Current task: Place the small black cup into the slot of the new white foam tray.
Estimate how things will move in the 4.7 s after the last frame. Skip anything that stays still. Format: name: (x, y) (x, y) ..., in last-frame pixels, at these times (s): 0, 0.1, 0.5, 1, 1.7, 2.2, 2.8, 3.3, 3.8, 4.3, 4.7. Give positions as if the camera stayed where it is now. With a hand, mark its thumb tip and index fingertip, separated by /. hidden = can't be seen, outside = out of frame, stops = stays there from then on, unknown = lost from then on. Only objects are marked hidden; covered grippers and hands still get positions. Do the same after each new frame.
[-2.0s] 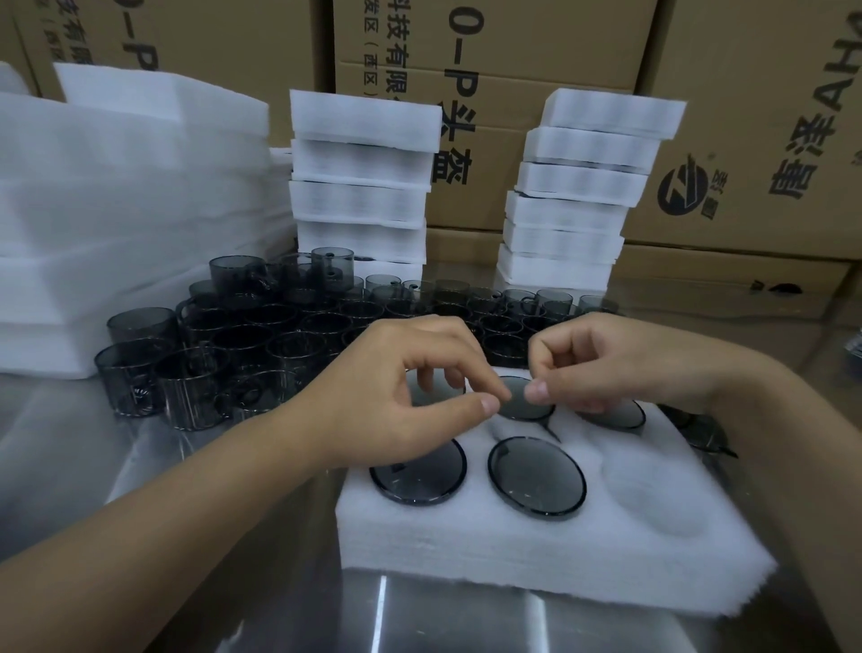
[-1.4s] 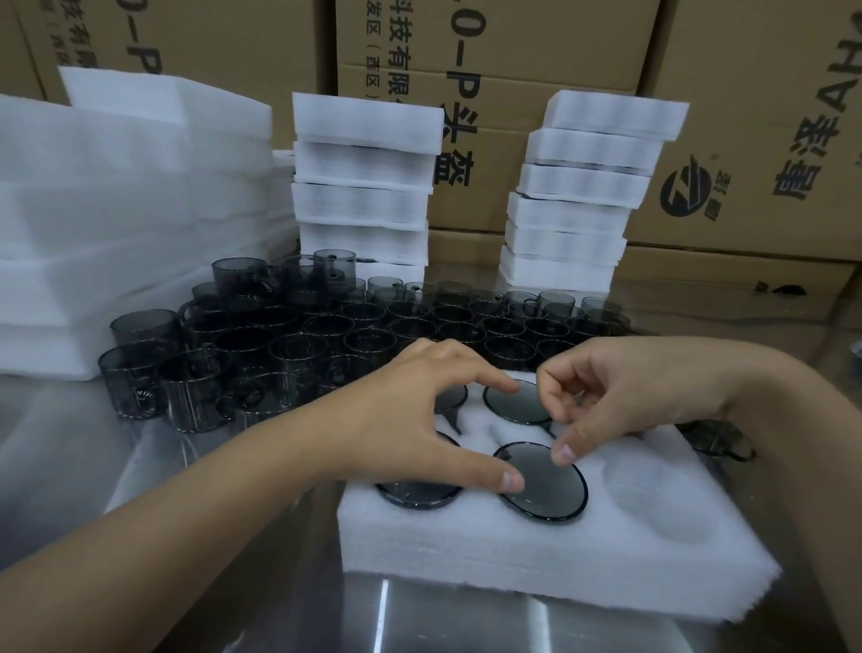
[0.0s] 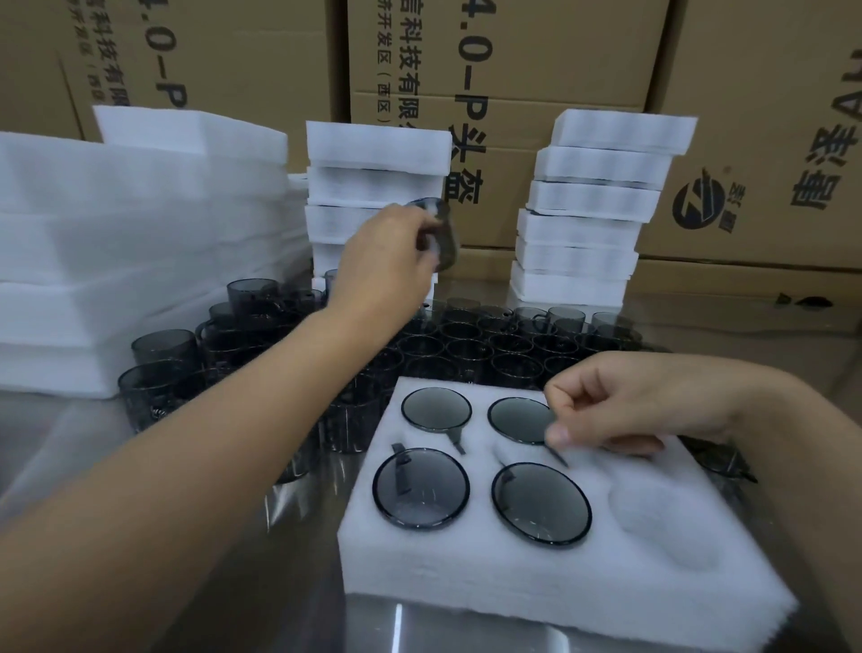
small black glass cup: (432, 234) (486, 248) (506, 309) (524, 340) (517, 345) (530, 336) (670, 444) (683, 481) (676, 510) (672, 521) (667, 522)
left hand: (427, 243)/(439, 220) (478, 267)/(483, 244) (499, 336)/(500, 318) (510, 356)/(524, 332) (522, 385)/(519, 266) (546, 380)/(524, 278) (556, 364)/(566, 292) (558, 365)/(560, 301) (563, 371)/(561, 315) (631, 522)/(643, 495) (636, 507)/(622, 513)
right hand: (549, 454)/(594, 435) (561, 355)/(586, 400) (559, 295)/(541, 316) (533, 315)/(520, 333) (532, 337)/(518, 314) (541, 323)/(522, 336) (671, 410)/(644, 414) (704, 441)/(667, 435) (666, 455)/(630, 445) (664, 478)/(683, 438) (658, 486)/(679, 438)

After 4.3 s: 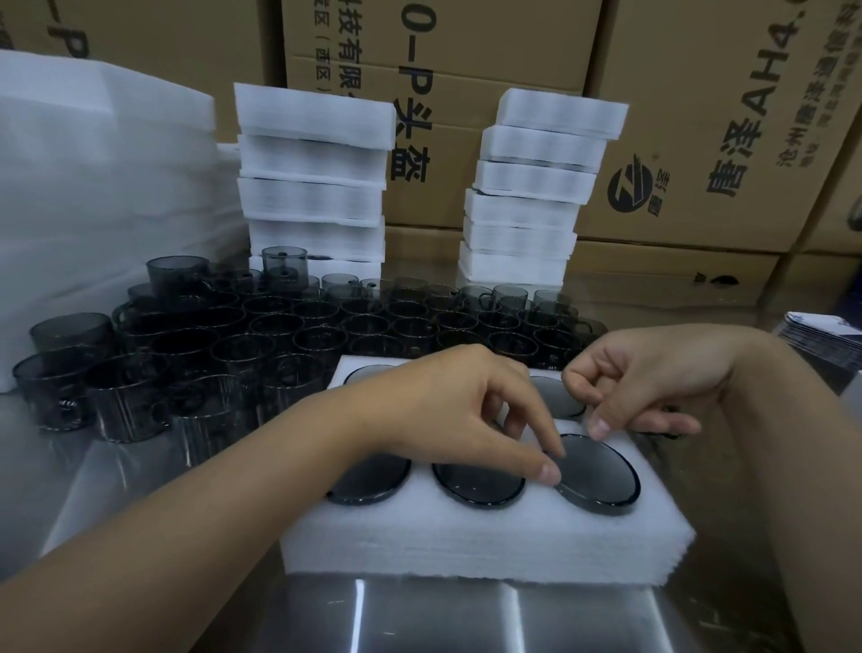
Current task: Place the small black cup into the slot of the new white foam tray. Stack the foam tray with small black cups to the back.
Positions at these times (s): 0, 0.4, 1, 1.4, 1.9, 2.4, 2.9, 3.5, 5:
white foam tray: (485, 482) (485, 482) (485, 482) (479, 481) (445, 156) (331, 23) (327, 71) (316, 63) (316, 63)
white foam tray: (102, 92) (102, 92) (102, 92) (102, 92) (102, 92) (102, 92) (102, 92) (86, 87) (512, 328)
small black glass cup: (478, 478) (478, 478) (478, 478) (478, 478) (448, 102) outside hidden hidden hidden
small black glass cup: (594, 473) (590, 474) (586, 479) (586, 479) (586, 113) (390, 5) hidden hidden hidden
left hand: (559, 477)/(570, 452) (563, 462)/(551, 470) (472, 450)/(473, 463) (372, 548)/(449, 493) (285, 117)/(369, 78) outside (252, 54)/(279, 20) (131, 95)/(138, 59) (400, 402)/(408, 384)
right hand: (591, 437)/(607, 399) (585, 445)/(603, 399) (573, 476)/(577, 492) (571, 560)/(547, 499) (567, 192)/(589, 157) (394, 36)/(404, 10) (380, 82)/(381, 45) (421, 233)/(403, 233) (590, 218)/(567, 204)

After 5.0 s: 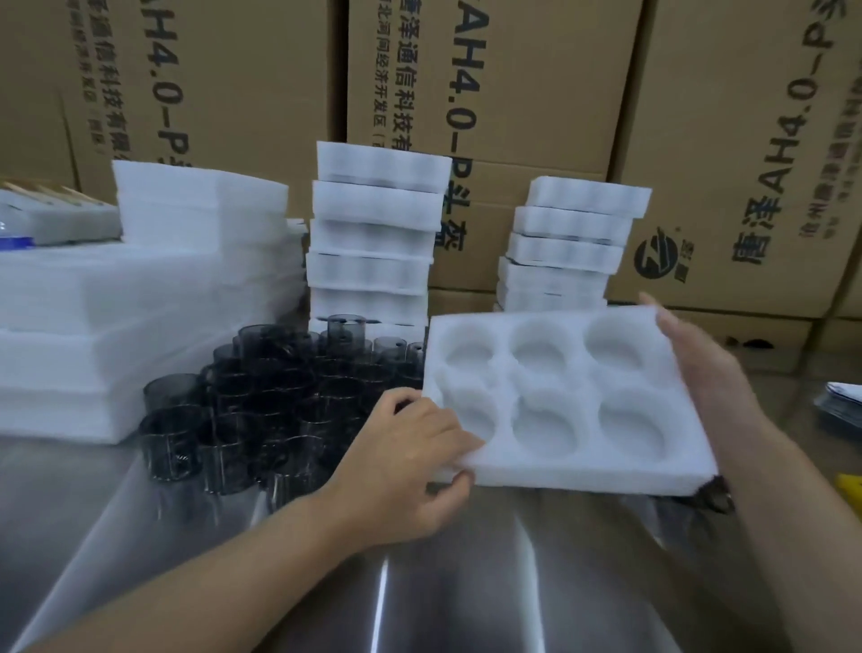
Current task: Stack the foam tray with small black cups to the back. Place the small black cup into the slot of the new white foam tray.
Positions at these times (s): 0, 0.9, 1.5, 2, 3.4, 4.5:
white foam tray: (559, 400) (556, 545) (552, 554) (542, 546) (525, 533) (539, 552)
small black glass cup: (346, 337) (346, 337) (346, 337) (346, 337) (373, 346) (501, 332)
left hand: (468, 470)/(473, 452) (436, 410)/(454, 417) (456, 437)/(449, 459) (422, 382)/(432, 380) (362, 338)/(356, 328) (486, 333)/(483, 324)
right hand: (633, 311)/(610, 296) (587, 455)/(580, 451) (544, 460)/(521, 430) (503, 477)/(509, 459) (507, 473)/(516, 460) (513, 439)/(506, 444)

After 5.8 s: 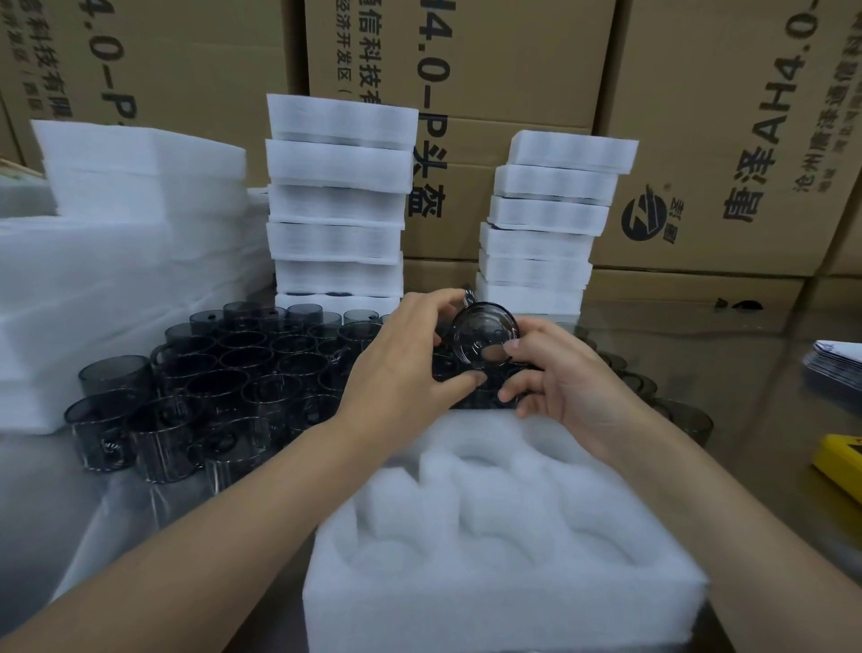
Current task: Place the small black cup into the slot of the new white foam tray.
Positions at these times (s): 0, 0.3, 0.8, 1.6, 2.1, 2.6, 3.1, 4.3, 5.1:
small black glass cup: (482, 335) (477, 335) (471, 348) (445, 373) (408, 418) (388, 432) (393, 439) (397, 446) (397, 446)
small black glass cup: hidden hidden hidden hidden hidden hidden (360, 341) (361, 348) (456, 317)
left hand: (483, 375)/(468, 292) (486, 375)/(471, 294) (493, 393)/(461, 322) (492, 387)/(479, 335) (458, 388)/(432, 370) (446, 406)/(421, 399) (455, 449)/(402, 419) (371, 349)/(356, 300) (456, 348)/(449, 332)
right hand: (505, 347)/(488, 321) (501, 338)/(487, 323) (491, 338)/(480, 339) (457, 417)/(446, 364) (461, 386)/(443, 382) (461, 389)/(444, 386) (456, 401)/(443, 394) (457, 398)/(443, 396) (503, 318)/(467, 333)

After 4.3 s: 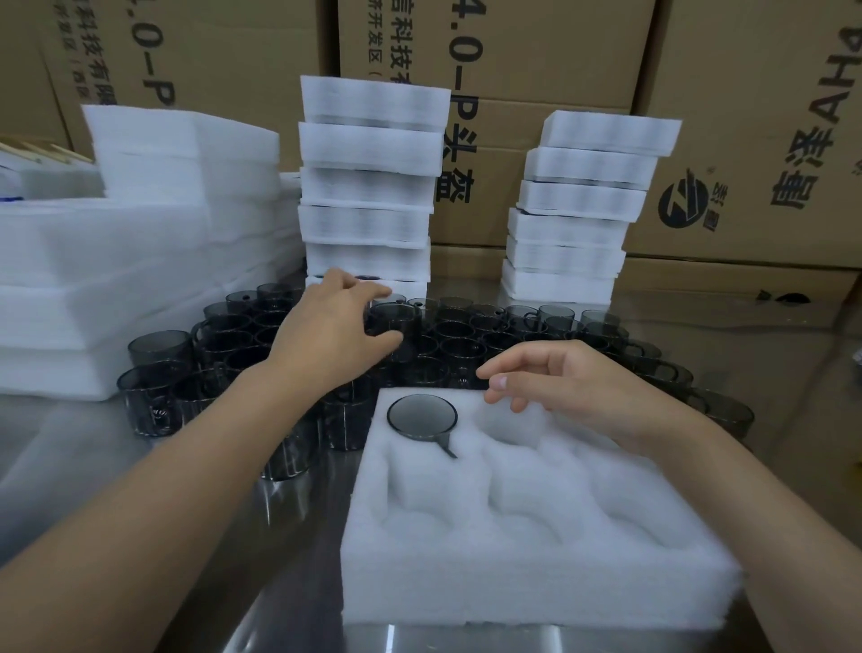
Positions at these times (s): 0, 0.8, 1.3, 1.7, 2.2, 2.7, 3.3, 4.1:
small black glass cup: (392, 327) (490, 296) (512, 340) (510, 342) (496, 333) (513, 376) (509, 411) (508, 416)
left hand: (401, 330)/(386, 281) (487, 328)/(480, 313) (517, 385)/(493, 278) (526, 386)/(499, 291) (516, 369)/(494, 300) (471, 301)/(482, 331) (516, 366)/(497, 386) (521, 374)/(493, 399)
right hand: (487, 378)/(474, 376) (539, 297)/(498, 315) (521, 327)/(493, 328) (517, 314)/(489, 323) (515, 333)/(491, 318) (520, 332)/(483, 346) (499, 370)/(486, 373) (495, 373)/(488, 375)

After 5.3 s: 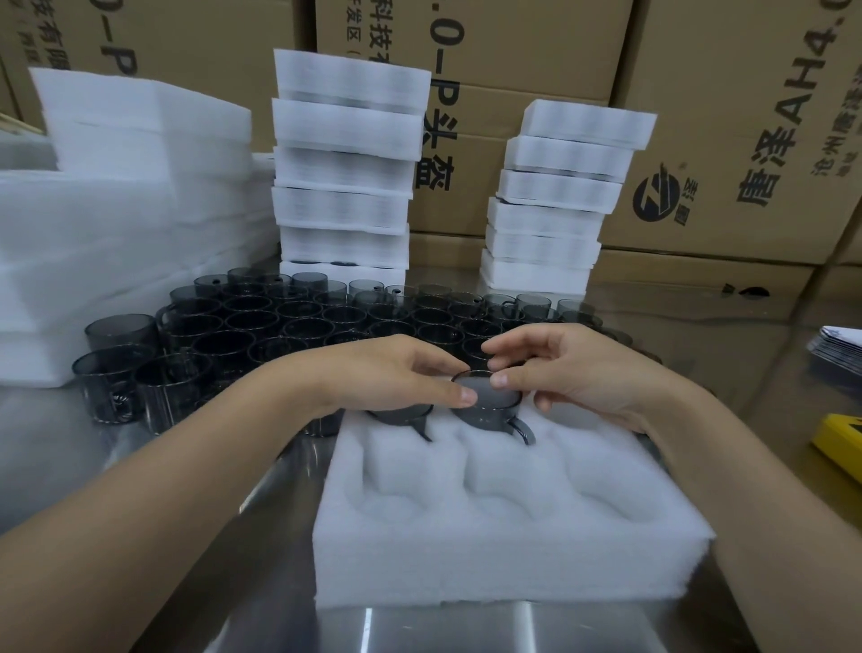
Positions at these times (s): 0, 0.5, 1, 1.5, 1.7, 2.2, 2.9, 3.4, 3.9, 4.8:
small black glass cup: hidden hidden (623, 388) (621, 394) (623, 391) (519, 298) (471, 300) (463, 299) (470, 310) (575, 384)
left hand: (478, 399)/(485, 382) (480, 418)/(488, 372) (480, 418)/(493, 375) (470, 388)/(487, 388) (471, 387)/(486, 385) (486, 359)/(470, 309) (436, 272)/(479, 312) (438, 271)/(480, 311) (435, 280)/(487, 299) (468, 334)/(493, 345)
right hand: (489, 383)/(477, 352) (473, 408)/(466, 374) (600, 341)/(571, 339) (595, 390)/(586, 397) (615, 370)/(589, 380) (525, 299)/(548, 299) (532, 290)/(529, 272) (465, 347)/(476, 253) (453, 346)/(482, 247) (579, 374)/(530, 351)

